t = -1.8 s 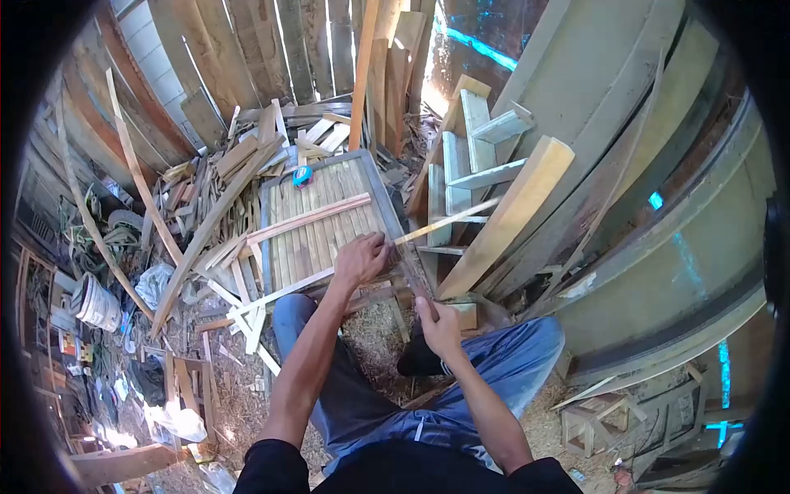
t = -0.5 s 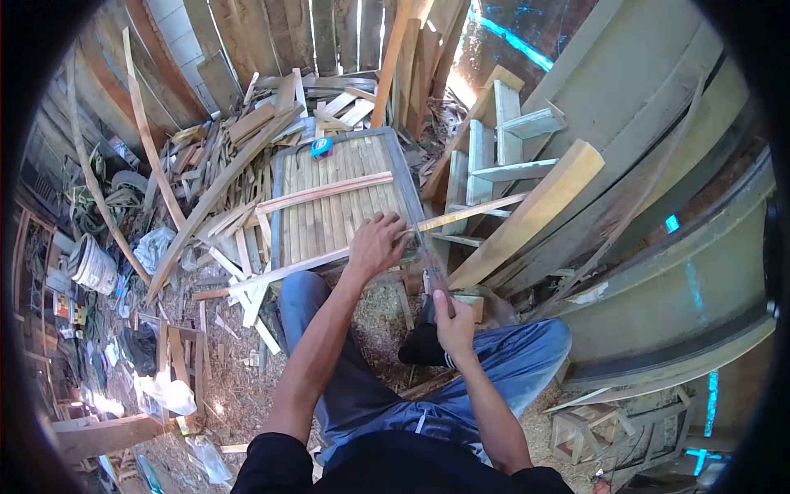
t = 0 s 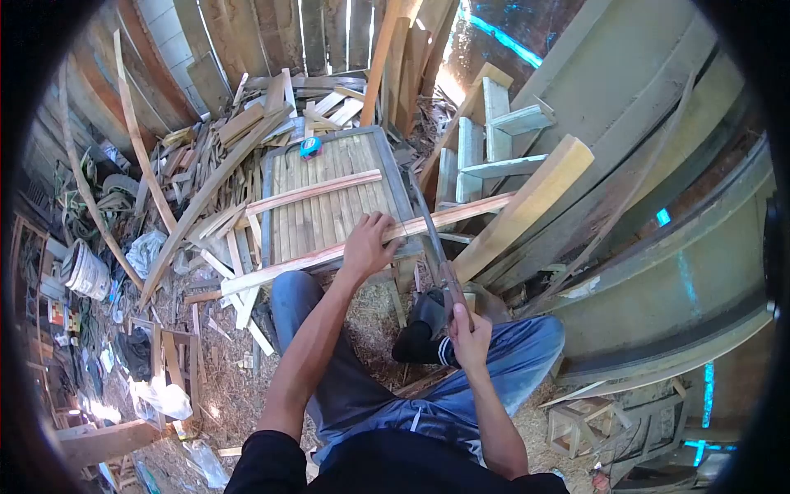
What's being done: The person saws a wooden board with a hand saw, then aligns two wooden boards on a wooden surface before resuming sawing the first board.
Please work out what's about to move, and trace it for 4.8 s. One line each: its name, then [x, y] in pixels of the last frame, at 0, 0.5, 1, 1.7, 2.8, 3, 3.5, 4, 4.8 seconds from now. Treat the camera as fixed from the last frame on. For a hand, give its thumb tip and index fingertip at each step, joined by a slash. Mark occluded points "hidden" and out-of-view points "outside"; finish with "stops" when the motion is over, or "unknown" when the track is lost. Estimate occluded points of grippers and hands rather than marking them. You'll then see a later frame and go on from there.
hand saw: [439, 253] [433, 259] [424, 260] [419, 251] [420, 262] [423, 271] [415, 248] [422, 239] [422, 252]
left hand: [400, 241]/[393, 226] [392, 225]/[389, 225] [400, 236]/[391, 229] [402, 232]/[390, 231] stops
right hand: [458, 305]/[451, 330] [448, 305]/[442, 324] [441, 308]/[439, 328] [430, 284]/[429, 308] [428, 299]/[432, 313] [437, 321]/[439, 334] [424, 278]/[422, 295] [435, 267]/[431, 293] [438, 289]/[433, 313]

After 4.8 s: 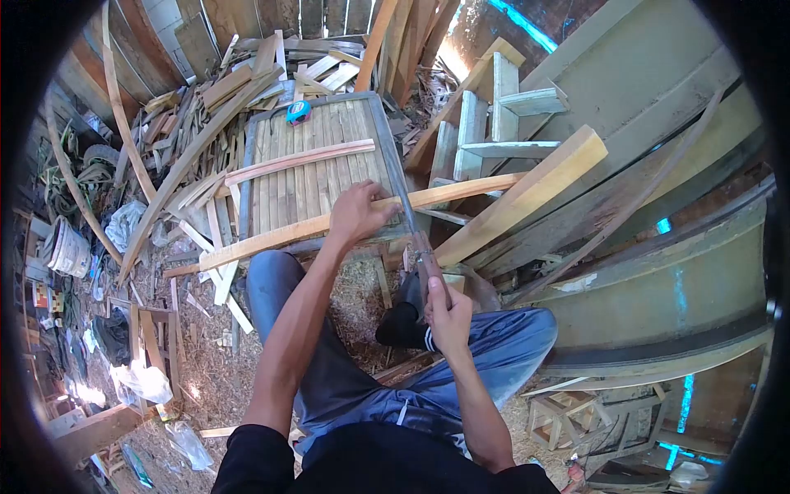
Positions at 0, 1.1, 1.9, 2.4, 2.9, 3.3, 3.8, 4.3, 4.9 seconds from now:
hand saw: [418, 237] [428, 248] [428, 242] [434, 257] [429, 248] [419, 224] [421, 230] stops
left hand: [396, 208]/[383, 202] [393, 205]/[389, 202] [402, 209]/[399, 189] [399, 207]/[396, 199] [396, 201]/[393, 201] [396, 205]/[393, 203] [390, 212]/[388, 197] [387, 219]/[388, 207] [395, 207]/[382, 208]
right hand: [435, 280]/[427, 304] [452, 299]/[447, 327] [449, 302]/[443, 322] [456, 306]/[452, 332] [448, 299]/[447, 326] [427, 260]/[425, 275] [436, 272]/[427, 288] [437, 276]/[428, 301] [433, 277]/[428, 300]

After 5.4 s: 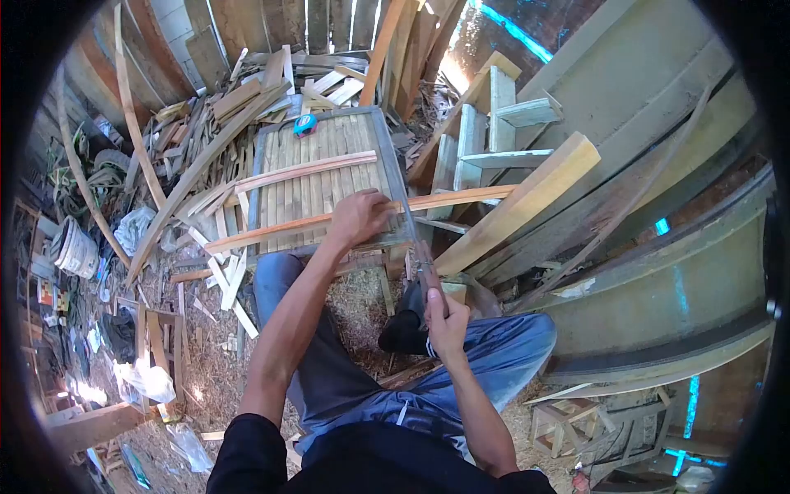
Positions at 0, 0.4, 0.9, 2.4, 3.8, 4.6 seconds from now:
hand saw: [418, 245] [416, 242] [417, 235] [419, 219] [409, 219] [410, 219]
right hand: [432, 290]/[425, 306] [427, 284]/[419, 300] [429, 274]/[421, 290] [433, 250]/[427, 277] [420, 249]/[418, 279] [421, 249]/[420, 274]

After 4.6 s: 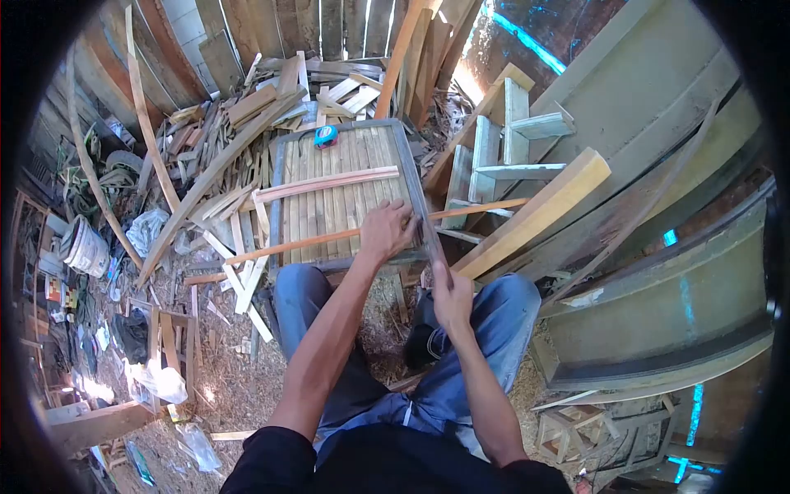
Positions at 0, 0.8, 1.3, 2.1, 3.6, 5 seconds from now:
hand saw: [430, 232] [458, 219] [437, 241] [431, 237] [434, 246] [442, 273]
left hand: [418, 220]/[409, 218] [416, 226]/[404, 216] [416, 227]/[405, 220] [410, 225]/[403, 217] [408, 236]/[408, 225] [417, 226]/[405, 223]
right hand: [440, 261]/[438, 284] [477, 258]/[466, 288] [453, 275]/[447, 303] [445, 267]/[442, 296] [448, 283]/[444, 309] [455, 317]/[452, 343]

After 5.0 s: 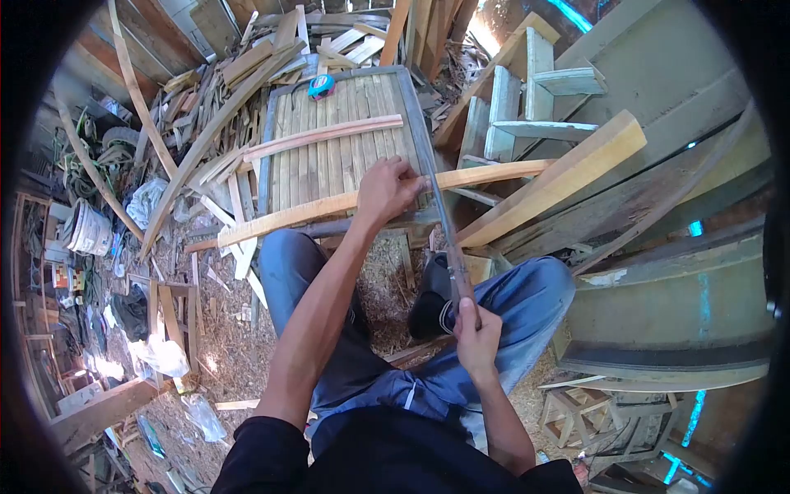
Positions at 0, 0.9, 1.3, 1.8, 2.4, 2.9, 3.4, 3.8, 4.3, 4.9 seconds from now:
hand saw: [451, 242] [452, 246] [450, 242] [455, 259] [446, 219] [446, 226] [448, 242] [448, 238] [453, 258] [440, 213]
right hand: [464, 295]/[459, 325] [469, 294]/[463, 322] [466, 285]/[461, 318] [470, 312]/[466, 340] [469, 266]/[462, 299] [464, 270]/[463, 301] [460, 293]/[458, 321] [461, 286]/[455, 310] [468, 308]/[463, 339] [456, 251]/[456, 282]

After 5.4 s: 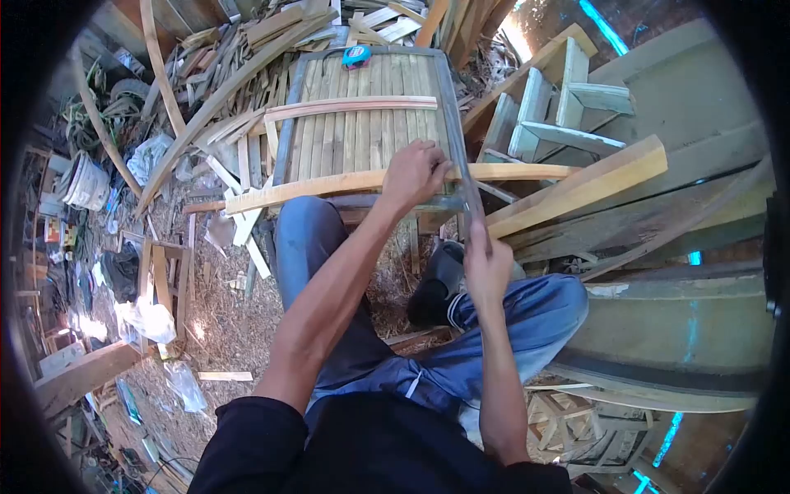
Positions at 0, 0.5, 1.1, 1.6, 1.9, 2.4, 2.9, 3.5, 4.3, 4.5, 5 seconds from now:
hand saw: [469, 188] [466, 193] [467, 186] [471, 200] [496, 201] [489, 97] [459, 99] [437, 76] [448, 100] [465, 107] [473, 82]
long light wooden board: [400, 177] [408, 174] [408, 178] [413, 167] [411, 167] [412, 158] [398, 140] [386, 115] [392, 125] [317, 159] [329, 161]
short wooden board piece: hidden hidden hidden hidden hidden hidden hidden hidden hidden [475, 146] [527, 165]
left hand: [450, 165]/[438, 165] [447, 164]/[437, 164] [447, 169]/[436, 170] [443, 156]/[431, 158] [443, 158]/[434, 158] [449, 168]/[439, 152] [446, 154]/[434, 139] [410, 135]/[423, 102] [412, 137]/[411, 125] [410, 123]/[405, 115] [453, 158]/[450, 138]
right hand: [478, 225]/[472, 257] [478, 226]/[468, 253] [473, 217]/[465, 236] [486, 246]/[475, 274] [510, 261]/[494, 290] [500, 154]/[515, 148] [479, 161]/[498, 145] [456, 140]/[473, 122] [457, 159]/[478, 140] [464, 147]/[483, 135] [488, 155]/[509, 137]

